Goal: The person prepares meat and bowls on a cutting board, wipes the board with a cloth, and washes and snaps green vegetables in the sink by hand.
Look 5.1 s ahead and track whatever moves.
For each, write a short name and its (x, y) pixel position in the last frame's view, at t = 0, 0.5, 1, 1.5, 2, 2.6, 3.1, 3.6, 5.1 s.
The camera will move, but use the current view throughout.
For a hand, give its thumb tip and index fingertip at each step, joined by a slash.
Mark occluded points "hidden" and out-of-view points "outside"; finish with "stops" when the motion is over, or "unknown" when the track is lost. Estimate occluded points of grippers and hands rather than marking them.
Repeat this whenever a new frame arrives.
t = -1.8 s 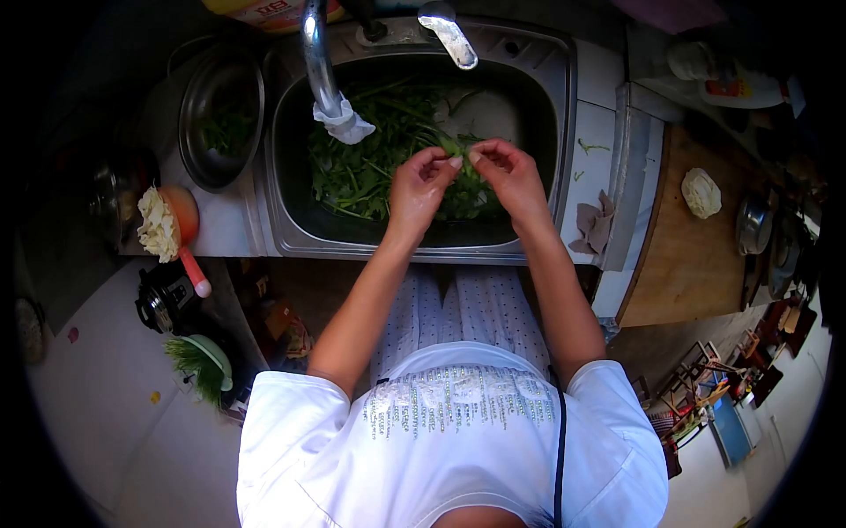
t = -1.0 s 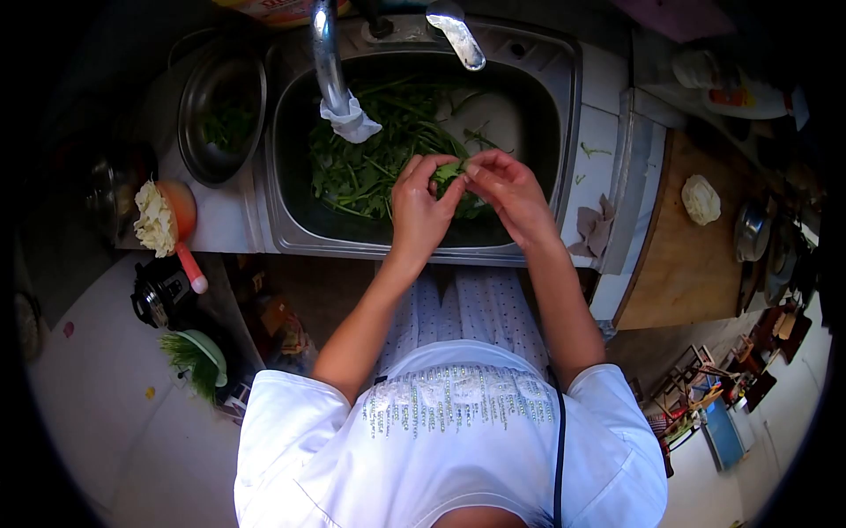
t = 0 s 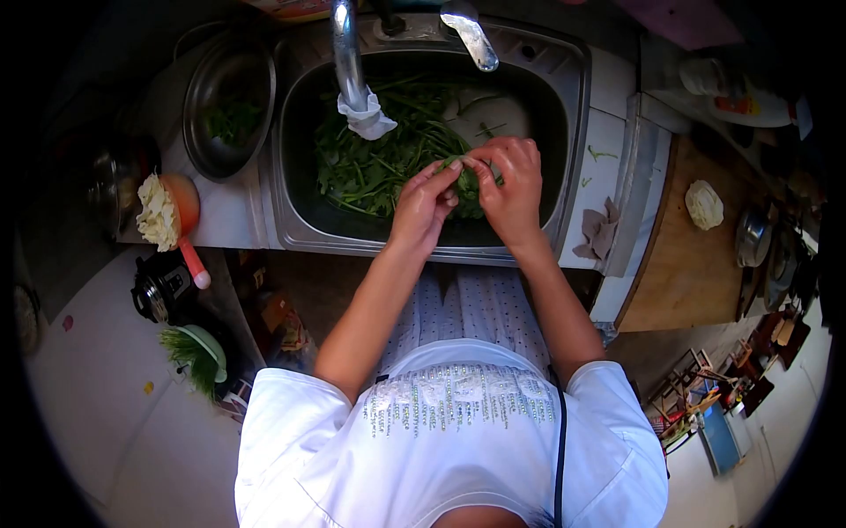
pile of leafy greens: (390, 152) (390, 152) (390, 152) (390, 152) (385, 162) (403, 143) (391, 170) stops
leafy green sprig: (460, 169) (416, 158) (200, 138) hidden hidden hidden hidden hidden hidden
leafy green sprig: hidden hidden hidden hidden hidden hidden (480, 147) (481, 156) (446, 180)
left hand: (455, 166)/(456, 166) (398, 148)/(403, 143) (212, 129)/(191, 130) (406, 183)/(398, 168) (423, 166)/(427, 168) (440, 142)/(433, 125) (472, 147)/(477, 141) (465, 160)/(463, 153) (434, 159)/(441, 153)
right hand: (477, 160)/(477, 156) (499, 183)/(500, 178) (609, 188)/(614, 179) (476, 193)/(471, 184) (508, 145)/(504, 131) (487, 147)/(490, 145) (483, 151)/(482, 150) (494, 156)/(497, 152) (475, 178)/(474, 173)

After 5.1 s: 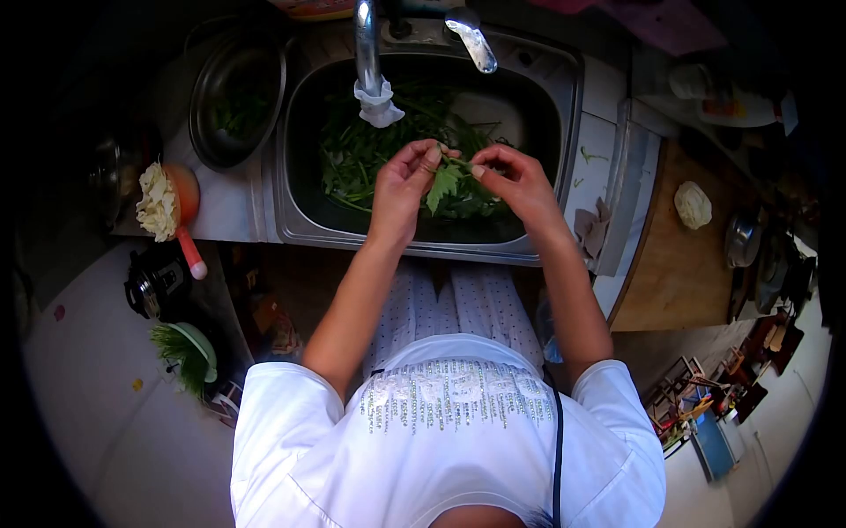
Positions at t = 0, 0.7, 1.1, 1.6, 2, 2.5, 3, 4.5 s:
leafy green sprig: (447, 172) (374, 158) (470, 182) (465, 180) (463, 192) (426, 178) (394, 196) hidden
left hand: (437, 150)/(443, 146) (377, 149)/(379, 133) (467, 198)/(460, 185) (469, 190)/(469, 177) (455, 175)/(469, 175) (411, 159)/(423, 157) (394, 166)/(396, 167) (445, 177)/(451, 163)
right hand: (474, 170)/(473, 165) (489, 197)/(491, 192) (484, 189)/(482, 179) (483, 178)/(481, 164) (493, 182)/(481, 169) (553, 191)/(551, 181) (537, 174)/(534, 161) (473, 173)/(471, 168)

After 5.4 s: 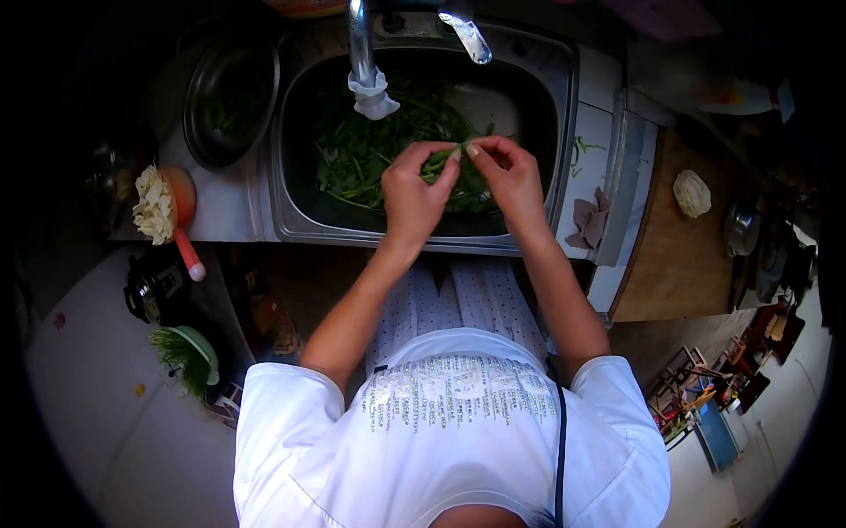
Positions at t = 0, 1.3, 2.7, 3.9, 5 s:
leafy green sprig: (457, 150) (446, 140) (219, 121) hidden hidden
thin green stalk: hidden hidden hidden (444, 154) (429, 165)
left hand: (456, 162)/(452, 150) (439, 155)/(432, 151) (239, 113)/(211, 107) (435, 160)/(434, 154) (408, 150)/(408, 133)
right hand: (471, 150)/(471, 147) (496, 153)/(501, 136) (602, 165)/(608, 143) (459, 158)/(456, 150) (616, 160)/(622, 147)

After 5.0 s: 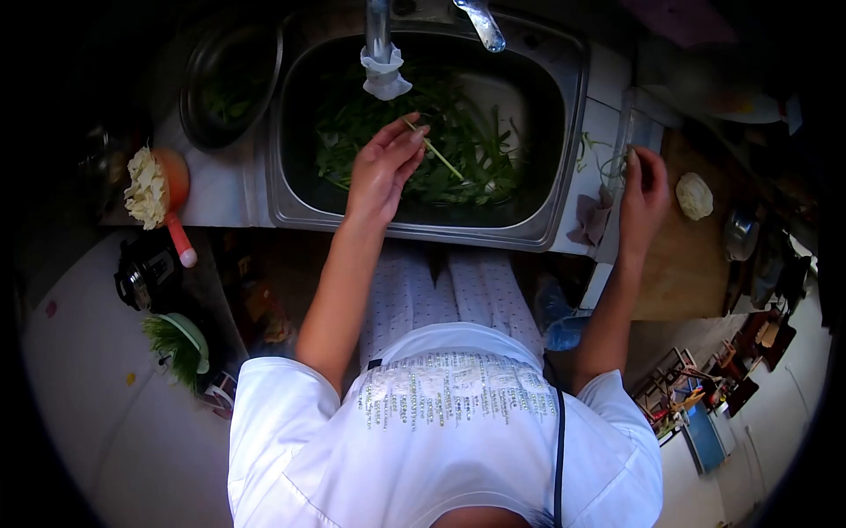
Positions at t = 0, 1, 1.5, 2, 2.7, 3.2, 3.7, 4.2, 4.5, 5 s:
pile of leafy greens: (426, 143) (426, 143) (426, 143) (426, 143) (426, 143) (426, 143) (426, 143) (426, 143) (426, 143) (395, 135)
thin green stalk: (436, 152) (448, 148) (438, 146) (456, 161) (435, 170) (453, 186) (472, 172) (472, 162) (226, 106) hidden
left hand: (415, 135)/(415, 118) (438, 157)/(432, 144) (429, 154)/(420, 137) (456, 166)/(461, 159) (426, 156)/(431, 155) (446, 170)/(446, 172) (478, 169)/(477, 165) (466, 161)/(458, 155) (237, 103)/(224, 108) (402, 165)/(408, 146)
right hand: (626, 158)/(633, 145) (467, 142)/(454, 138) (466, 142)/(464, 140) (464, 155)/(466, 146) (622, 166)/(620, 160) (630, 167)/(637, 145) (659, 155)/(617, 134) (547, 125)/(502, 123) (512, 124)/(508, 120) (486, 134)/(483, 129)

